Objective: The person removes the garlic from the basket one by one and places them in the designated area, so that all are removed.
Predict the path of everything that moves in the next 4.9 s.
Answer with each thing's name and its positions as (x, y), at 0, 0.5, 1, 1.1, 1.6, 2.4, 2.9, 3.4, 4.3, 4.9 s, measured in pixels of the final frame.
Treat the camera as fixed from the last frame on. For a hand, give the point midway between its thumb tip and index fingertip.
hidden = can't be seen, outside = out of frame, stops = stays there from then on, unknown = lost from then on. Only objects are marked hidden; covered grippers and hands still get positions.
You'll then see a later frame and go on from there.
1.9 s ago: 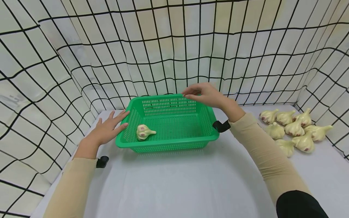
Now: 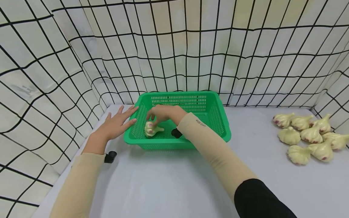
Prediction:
white garlic bulb: (151, 129) (152, 129) (151, 130) (151, 130) (152, 129) (159, 121) (168, 117) (179, 112) (209, 112) (236, 117)
right hand: (142, 125) (142, 128) (142, 128) (142, 129) (143, 127) (151, 121) (160, 116) (171, 110) (201, 112) (224, 119)

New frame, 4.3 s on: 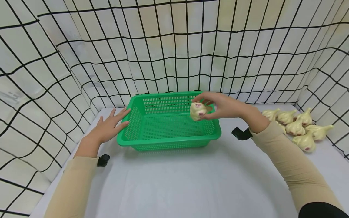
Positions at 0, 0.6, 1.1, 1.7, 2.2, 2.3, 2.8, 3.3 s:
white garlic bulb: (198, 111) (224, 114) (242, 115) (265, 116) (283, 118) (289, 118) (307, 120) (326, 125)
right hand: (191, 111) (213, 117) (231, 117) (253, 116) (271, 118) (277, 118) (293, 118) (314, 122)

